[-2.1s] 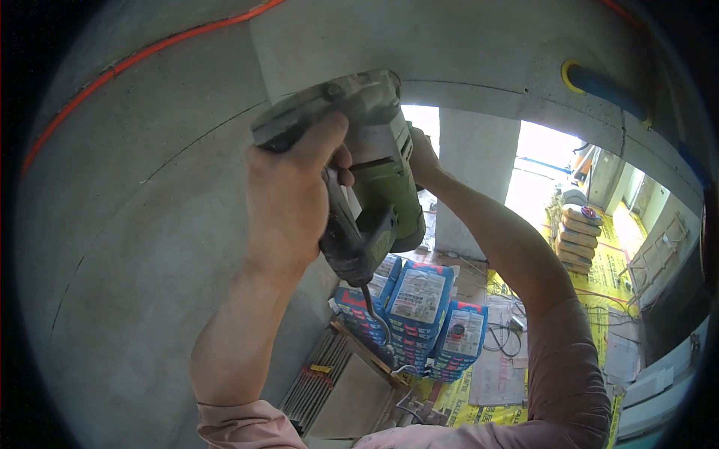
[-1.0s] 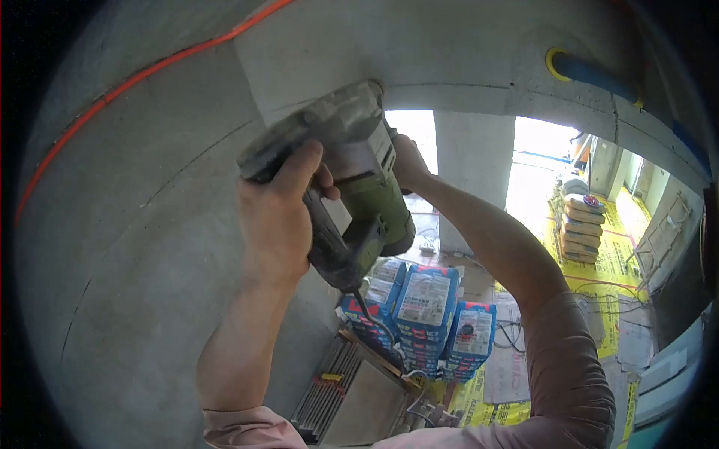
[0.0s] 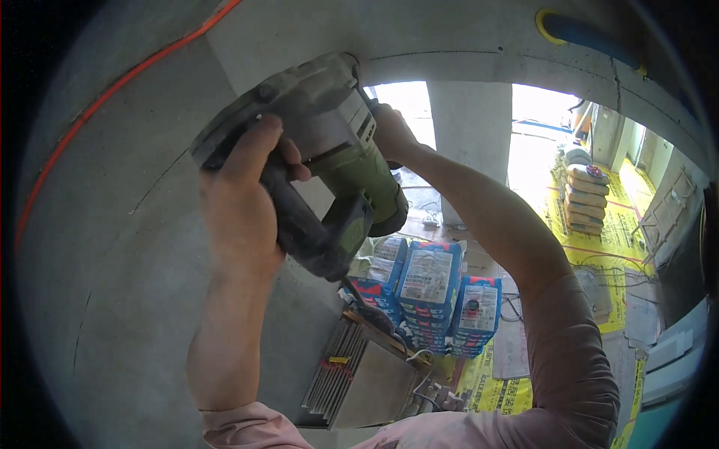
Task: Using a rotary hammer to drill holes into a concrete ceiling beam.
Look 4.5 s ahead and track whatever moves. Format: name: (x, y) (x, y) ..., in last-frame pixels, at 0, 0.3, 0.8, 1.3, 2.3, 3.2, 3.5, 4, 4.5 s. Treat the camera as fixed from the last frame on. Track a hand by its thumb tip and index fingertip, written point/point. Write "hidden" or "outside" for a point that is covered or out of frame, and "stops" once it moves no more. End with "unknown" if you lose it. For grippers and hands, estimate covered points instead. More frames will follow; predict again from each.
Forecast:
green and black corded power tool: (320, 155) (320, 152) (318, 149) (321, 151) (316, 152) (327, 151) (328, 148) (342, 149) (331, 176)
left hand: (272, 120)/(281, 127) (270, 113)/(277, 116) (268, 129)/(270, 129) (264, 135)/(272, 134) (263, 133)/(272, 138) (273, 128)/(280, 127) (279, 130)/(285, 133) (268, 134)/(274, 144) (233, 184)/(245, 180)
right hand: (359, 130)/(366, 124) (359, 126)/(365, 119) (360, 128)/(365, 123) (362, 125)/(371, 124) (358, 127)/(366, 123) (359, 123)/(367, 121) (359, 124)/(369, 117) (372, 118)/(379, 113) (372, 141)/(381, 131)

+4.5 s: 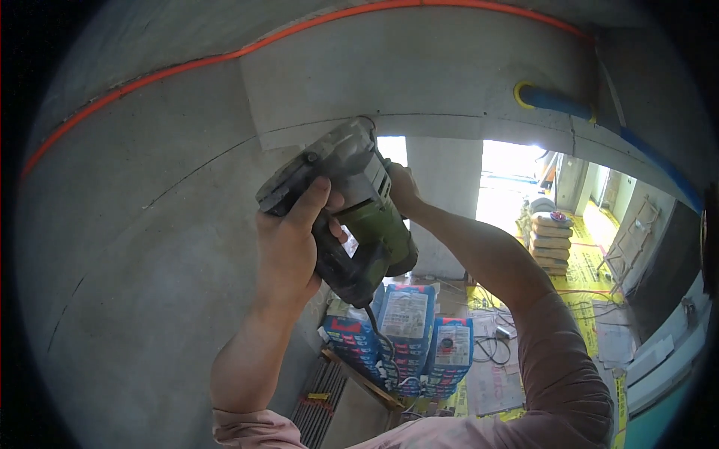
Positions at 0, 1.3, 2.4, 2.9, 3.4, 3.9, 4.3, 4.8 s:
green and black corded power tool: (354, 202) (259, 196) (239, 182) (245, 189) (243, 184) stops
left hand: (324, 180)/(325, 182) (209, 204)/(215, 205) (183, 171)/(192, 173) (195, 186)/(200, 189) (198, 175)/(205, 175) (194, 175)/(201, 176) stops
right hand: (374, 182)/(381, 175) (291, 174)/(301, 165) (285, 172)/(294, 159) (299, 166)/(300, 155) (295, 160)/(298, 150) (300, 157)/(297, 151) (301, 162)/(295, 156) (299, 162)/(293, 156)

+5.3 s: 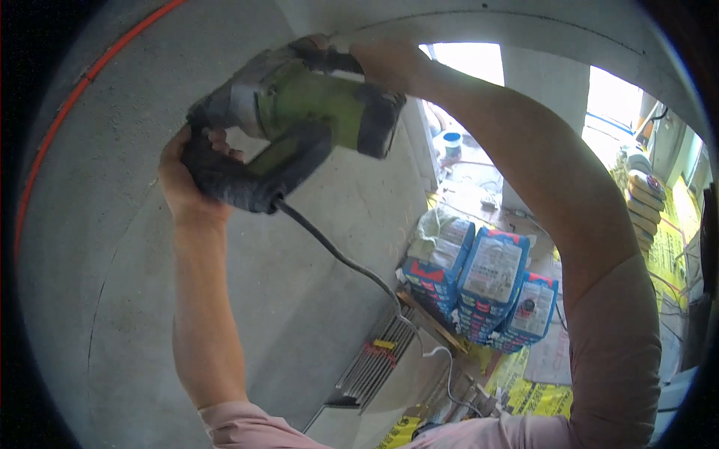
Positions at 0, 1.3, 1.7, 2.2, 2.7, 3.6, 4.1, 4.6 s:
green and black corded power tool: (279, 112) (274, 104) (277, 104) (276, 100) (275, 97) (278, 108) stops
left hand: (185, 128)/(200, 123) (184, 120)/(202, 117) (188, 120)/(206, 116) (187, 116)/(203, 109) (192, 124)/(206, 119) (193, 130)/(210, 129) (190, 112)/(205, 111) (194, 120)/(209, 119)

